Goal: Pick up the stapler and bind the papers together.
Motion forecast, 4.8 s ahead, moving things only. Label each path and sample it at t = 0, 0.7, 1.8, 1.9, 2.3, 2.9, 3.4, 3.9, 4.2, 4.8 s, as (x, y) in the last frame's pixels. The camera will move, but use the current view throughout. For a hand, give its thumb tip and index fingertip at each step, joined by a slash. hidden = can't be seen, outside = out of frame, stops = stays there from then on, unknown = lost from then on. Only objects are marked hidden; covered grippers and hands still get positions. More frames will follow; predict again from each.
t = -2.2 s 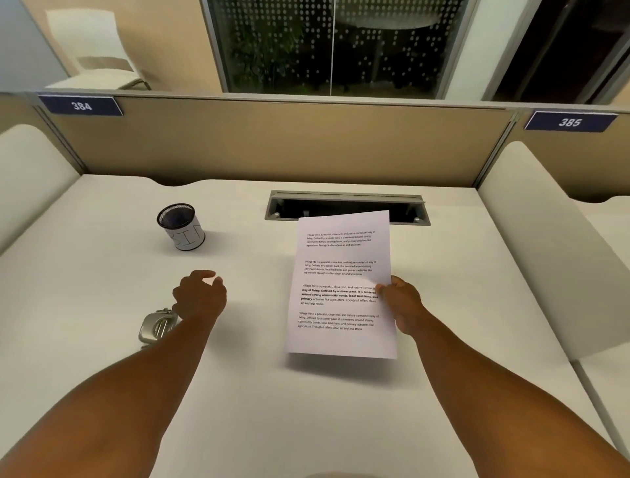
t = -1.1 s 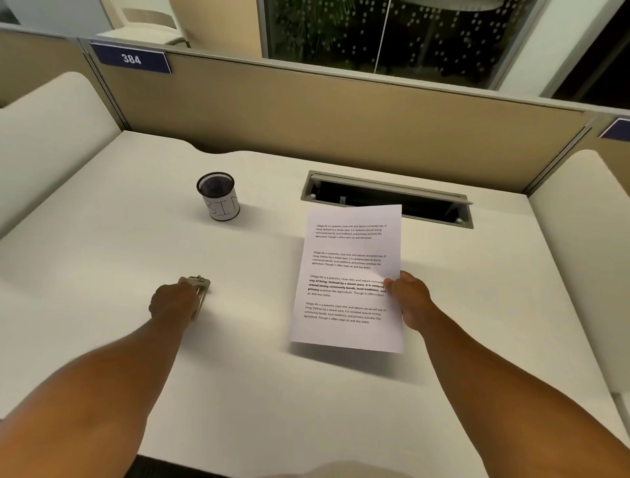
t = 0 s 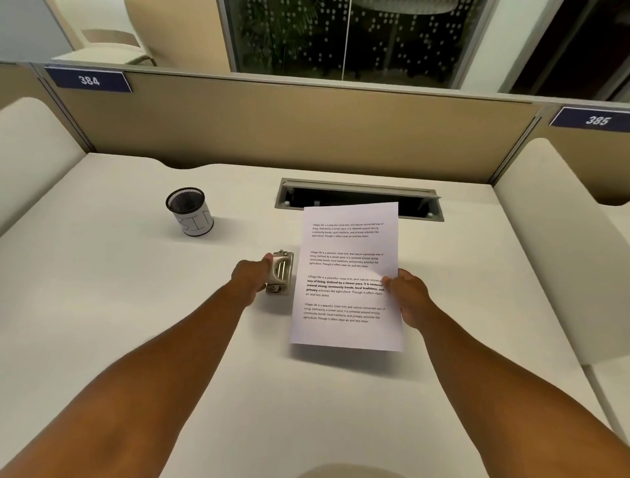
printed white paper sheets: (348, 276) (358, 280) (372, 288) (375, 293) (377, 302) (376, 309) stops
metal hole punch (stapler): (280, 271) (301, 272) (328, 282) (330, 286) (336, 292) stops
left hand: (270, 255)/(267, 269) (296, 253)/(293, 268) (322, 266)/(316, 281) (325, 269)/(319, 282) (331, 278)/(324, 292) (335, 282)/(322, 297) (333, 282)/(324, 292) (332, 283)/(324, 294) (333, 279)/(325, 292) (329, 285)/(317, 272)
right hand: (384, 281)/(379, 273) (395, 285)/(390, 278) (409, 295)/(405, 287) (411, 298)/(407, 293) (415, 306)/(410, 299) (417, 312)/(408, 304) (424, 305)/(429, 295) (427, 306)/(425, 296) (414, 298)/(425, 287) (368, 300)/(375, 285)

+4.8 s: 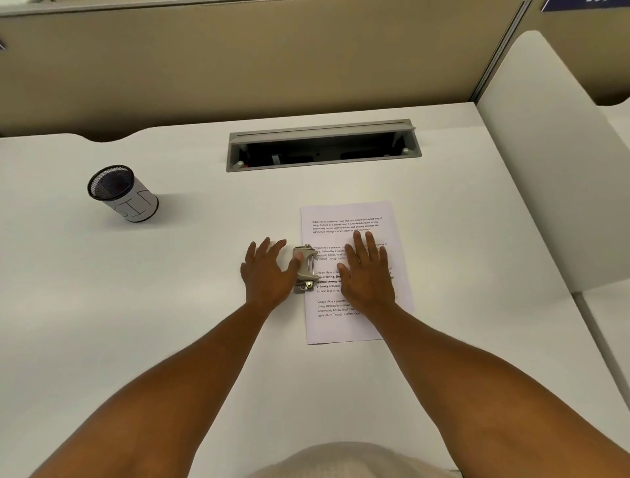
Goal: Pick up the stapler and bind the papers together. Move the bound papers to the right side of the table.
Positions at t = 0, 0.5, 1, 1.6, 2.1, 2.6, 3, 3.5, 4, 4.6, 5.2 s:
left hand: (296, 254)/(283, 241) (294, 258)/(293, 243) (294, 258)/(291, 242) (290, 259)/(288, 239) (291, 260)/(293, 242) (292, 262)/(290, 241) (294, 259)/(292, 237) (289, 255)/(283, 238) (281, 261)/(276, 259) (283, 290)/(282, 280) (307, 299)/(289, 290)
right hand: (343, 263)/(349, 243) (341, 268)/(348, 247) (341, 268)/(345, 247) (340, 269)/(345, 247) (340, 269)/(345, 247) (341, 268)/(346, 247) (341, 268)/(346, 246) (344, 266)/(351, 242) (361, 269)/(368, 245) (372, 285)/(377, 264) (375, 295)/(380, 274)

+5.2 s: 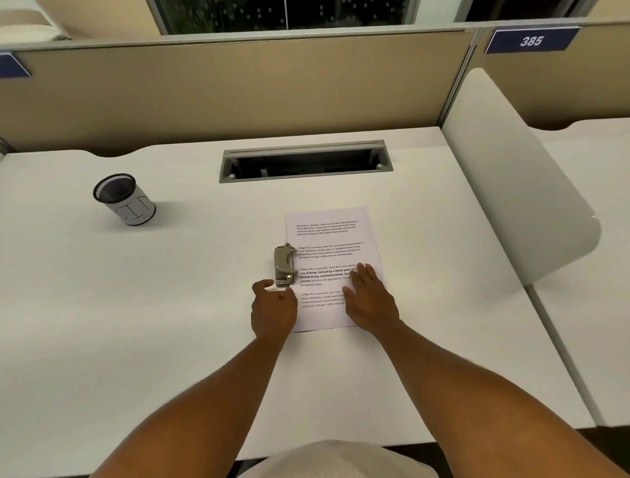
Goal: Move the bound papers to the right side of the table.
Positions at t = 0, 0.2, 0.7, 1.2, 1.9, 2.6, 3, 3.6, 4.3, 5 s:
printed white paper sheets: (334, 267) (340, 268) (348, 268) (354, 242) (350, 228) (367, 236) (384, 237) (418, 229) (431, 220) (436, 218)
left hand: (286, 290)/(270, 283) (301, 287)/(281, 282) (317, 274)/(319, 274) (305, 250)/(313, 257) (306, 220)/(306, 222) (318, 220)/(321, 218) (342, 216)/(339, 214) (382, 207)/(383, 205) (395, 206)/(397, 205) (401, 230)/(393, 208)
right hand: (347, 287)/(353, 269) (353, 288)/(359, 272) (360, 286)/(367, 272) (376, 253)/(393, 245) (392, 238)/(391, 233) (415, 236)/(412, 231) (436, 233)/(430, 224) (471, 220)/(468, 213) (480, 216)/(478, 211) (461, 227)/(464, 219)

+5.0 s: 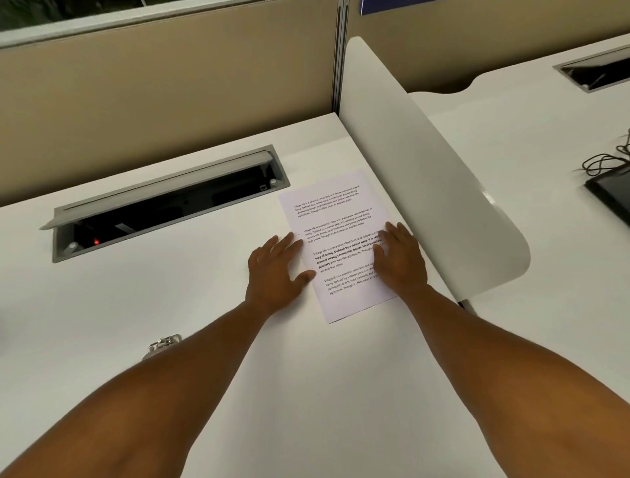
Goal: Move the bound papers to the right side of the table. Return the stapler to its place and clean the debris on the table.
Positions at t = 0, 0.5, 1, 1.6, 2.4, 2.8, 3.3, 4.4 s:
metal hole punch (stapler): (163, 347) (163, 347) (163, 347) (163, 347) (168, 367) (169, 368) (165, 372) (111, 385)
left hand: (312, 269)/(297, 239) (306, 265)/(290, 237) (249, 273)/(234, 247) (162, 313)/(146, 287) (126, 365)/(120, 359) (132, 367)/(142, 377) (140, 366)/(154, 389) (85, 376)/(99, 395)
right hand: (379, 247)/(381, 233) (366, 248)/(369, 232) (313, 268)/(319, 246) (251, 300)/(256, 270) (201, 348)/(208, 313) (196, 360)/(200, 328) (196, 368)/(201, 334) (196, 370)/(201, 336)

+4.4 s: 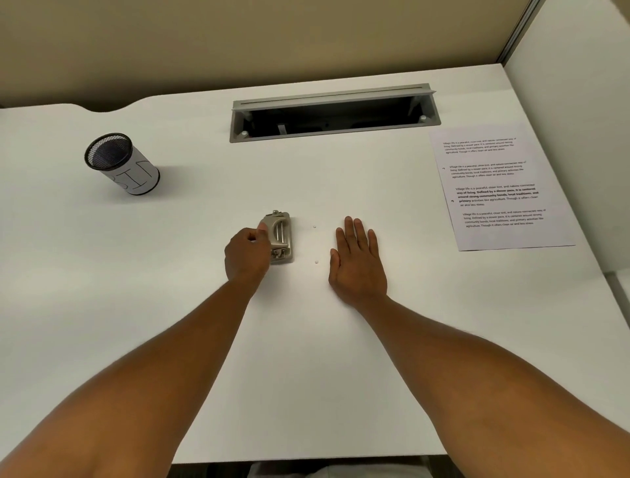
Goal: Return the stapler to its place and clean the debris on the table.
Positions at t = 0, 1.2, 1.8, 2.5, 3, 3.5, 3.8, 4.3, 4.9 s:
metal hole punch (stapler): (278, 237) (161, 246) (156, 246) stops
left hand: (259, 224)/(265, 243) (137, 237)/(148, 251) (132, 238)/(142, 252) (128, 231)/(123, 232) (195, 217)/(189, 214) (287, 241)/(281, 241) (301, 250)/(301, 249) (307, 257)/(307, 252) (318, 256)/(315, 256)
right hand: (337, 251)/(342, 228) (336, 246)/(344, 224) (336, 245)/(344, 223) (336, 245)/(343, 224) (336, 244)/(340, 230) (322, 231)/(322, 227) (318, 225)/(318, 224) (323, 228)/(317, 227) (328, 238)/(324, 229)

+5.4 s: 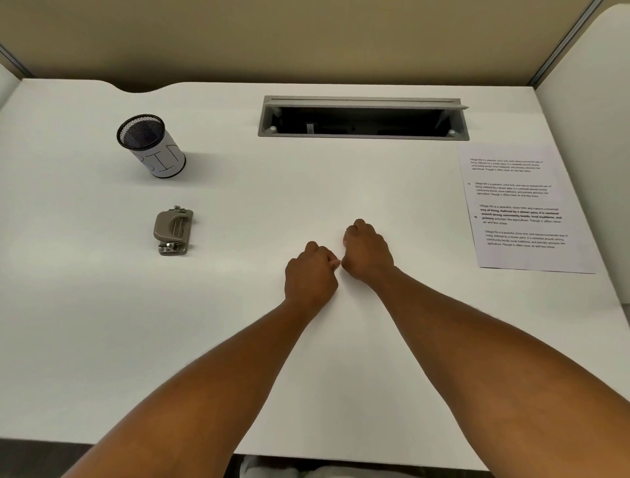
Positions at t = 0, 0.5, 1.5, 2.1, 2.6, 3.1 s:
left hand: (331, 259)/(332, 264) (310, 251)/(318, 253) (230, 202)/(236, 205) (163, 157)/(167, 162) (117, 116)/(121, 123) (129, 121)/(131, 127)
right hand: (350, 252)/(351, 241) (367, 242)/(359, 243) (270, 198)/(262, 203) (192, 147)/(186, 152) (148, 115)/(140, 117) (141, 122)/(141, 121)

